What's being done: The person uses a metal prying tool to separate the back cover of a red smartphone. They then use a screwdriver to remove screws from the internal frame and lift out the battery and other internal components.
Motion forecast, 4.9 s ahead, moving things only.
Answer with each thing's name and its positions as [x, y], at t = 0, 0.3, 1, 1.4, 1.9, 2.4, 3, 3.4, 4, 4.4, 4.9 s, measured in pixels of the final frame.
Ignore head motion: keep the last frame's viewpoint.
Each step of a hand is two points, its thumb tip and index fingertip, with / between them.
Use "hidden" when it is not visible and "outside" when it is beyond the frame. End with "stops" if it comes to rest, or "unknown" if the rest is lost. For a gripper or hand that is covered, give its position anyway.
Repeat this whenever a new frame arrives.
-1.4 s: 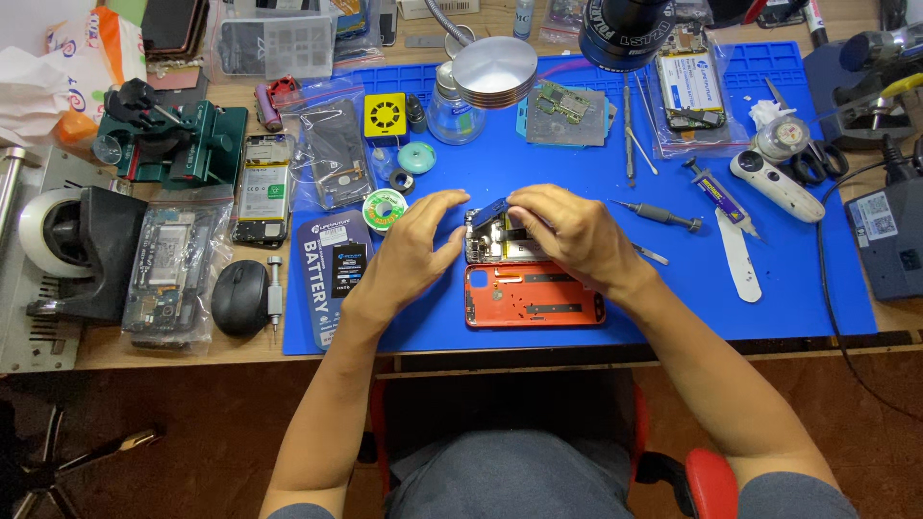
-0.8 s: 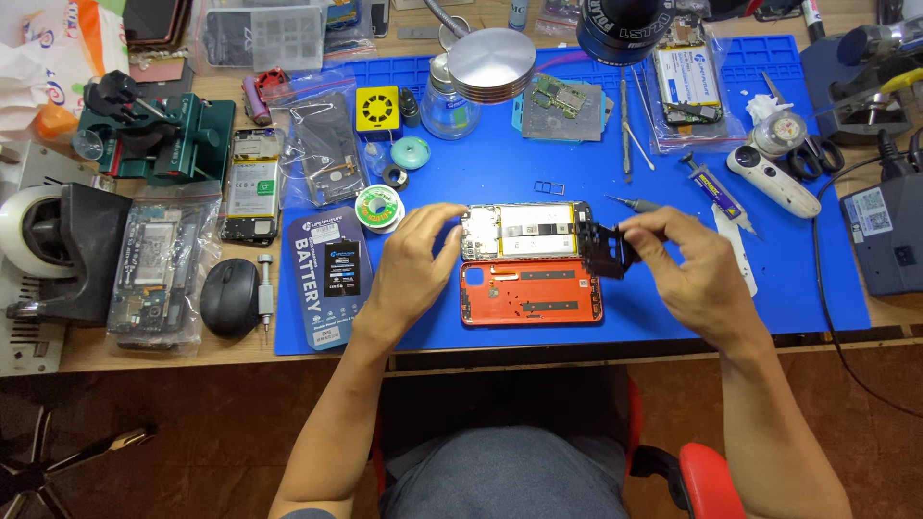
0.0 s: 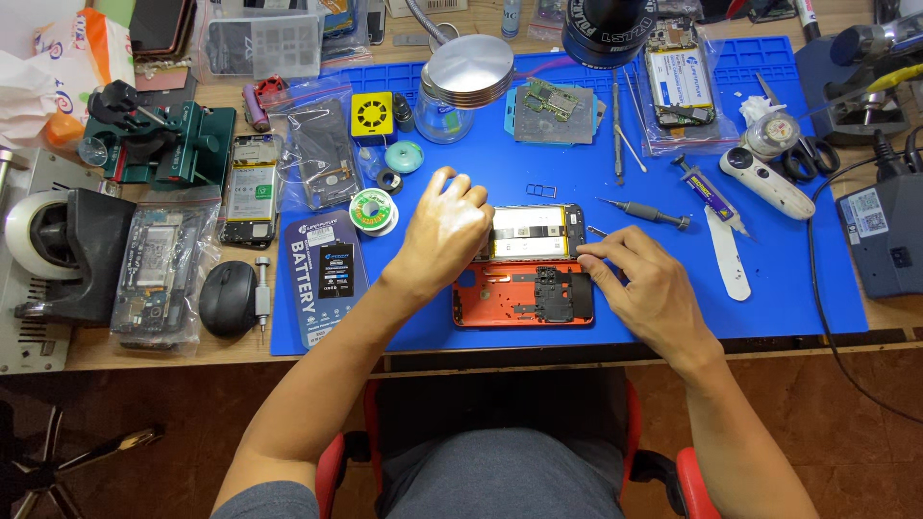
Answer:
left hand: [481, 216]/[481, 217] [481, 214]/[483, 215] [480, 209]/[478, 216] [479, 209]/[480, 219] [479, 211]/[475, 214] [430, 253]/[441, 221] [436, 256]/[443, 225] [431, 256]/[441, 226] [432, 260]/[444, 241] [451, 238]/[457, 214] [490, 213]/[489, 210]
right hand: [584, 256]/[582, 252] [577, 249]/[573, 246] [524, 233]/[522, 232] [533, 238]/[527, 235] [528, 234]/[525, 232] [483, 238]/[493, 236] [476, 212]/[497, 220] [465, 221]/[507, 252] [425, 232]/[468, 252] [527, 224]/[529, 210] [564, 238]/[563, 218]

